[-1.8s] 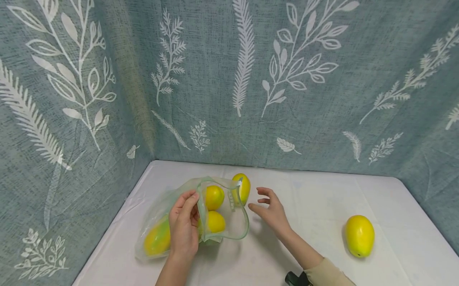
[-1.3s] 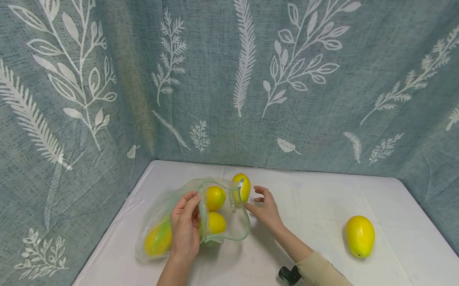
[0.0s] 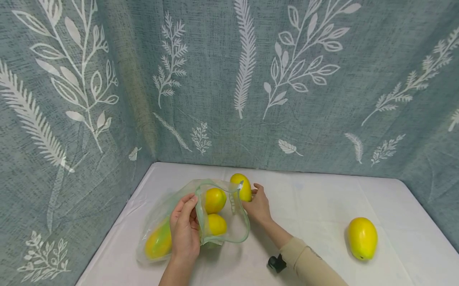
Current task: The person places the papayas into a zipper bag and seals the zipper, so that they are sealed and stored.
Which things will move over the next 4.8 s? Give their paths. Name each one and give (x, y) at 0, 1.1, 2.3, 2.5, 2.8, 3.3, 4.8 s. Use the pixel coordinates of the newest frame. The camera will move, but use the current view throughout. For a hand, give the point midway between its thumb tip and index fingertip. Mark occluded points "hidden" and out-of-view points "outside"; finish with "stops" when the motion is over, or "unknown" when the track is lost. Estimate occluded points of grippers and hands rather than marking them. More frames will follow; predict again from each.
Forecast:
yellow papaya: (241, 188) (242, 185) (255, 193) (257, 195) (259, 198) (265, 199) (227, 208)
right hand: (237, 190) (238, 188) (253, 195) (255, 197) (257, 200) (263, 202) (231, 203)

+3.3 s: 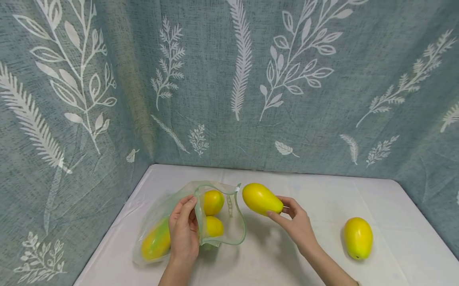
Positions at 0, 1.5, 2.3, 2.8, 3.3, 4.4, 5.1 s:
yellow papaya: (262, 199) (223, 209) (208, 202) (225, 210) stops
right hand: (260, 202) (228, 203) (214, 210) (240, 205) (270, 207) (331, 215) (349, 224)

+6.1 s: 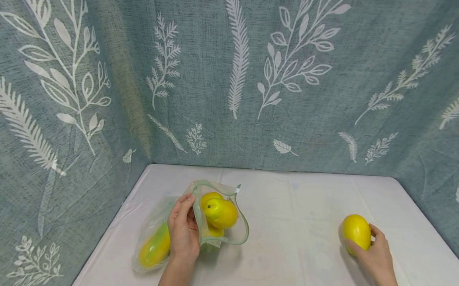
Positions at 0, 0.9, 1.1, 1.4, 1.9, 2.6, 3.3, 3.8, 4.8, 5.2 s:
yellow papaya: (356, 234) (310, 222) (296, 222) (275, 228) (261, 231) (248, 226) (249, 217) (246, 215) (234, 216) (226, 212)
left hand: (185, 192) (187, 191) (187, 191) (188, 191) (190, 192) (196, 194) (197, 195) (203, 198) stops
right hand: (347, 229) (301, 214) (287, 215) (267, 221) (254, 225) (245, 220) (248, 214) (245, 213) (236, 214) (231, 211)

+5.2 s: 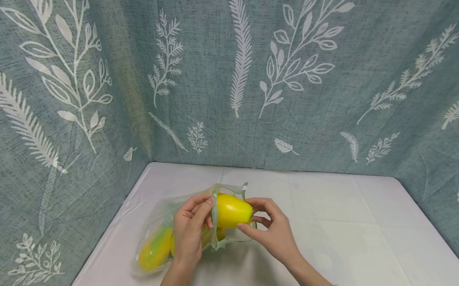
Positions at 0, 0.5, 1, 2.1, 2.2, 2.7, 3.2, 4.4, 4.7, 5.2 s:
clear zipper bag with green seal: (192, 227) (194, 228) (196, 228) (199, 232) (199, 232) (202, 235) (204, 239) (208, 242) stops
yellow papaya: (231, 211) (231, 218) (249, 252) stops
left hand: (206, 196) (208, 196) (206, 196) (219, 205) (220, 207) (233, 219) (250, 240) (243, 186) (245, 187) (245, 191)
right hand: (233, 210) (225, 212) (250, 199) (242, 201) (242, 202) (246, 200) (249, 197) stops

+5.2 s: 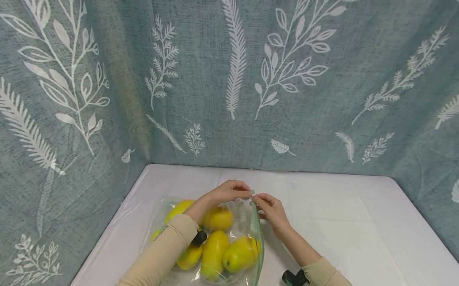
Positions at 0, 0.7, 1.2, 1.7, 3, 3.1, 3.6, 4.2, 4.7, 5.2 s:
left hand: (242, 191) (241, 189) (238, 185) (236, 180) (235, 179) stops
right hand: (244, 196) (243, 196) (243, 202) (244, 207) (244, 215) (244, 216) (244, 218) (245, 222) (247, 226) (250, 233)

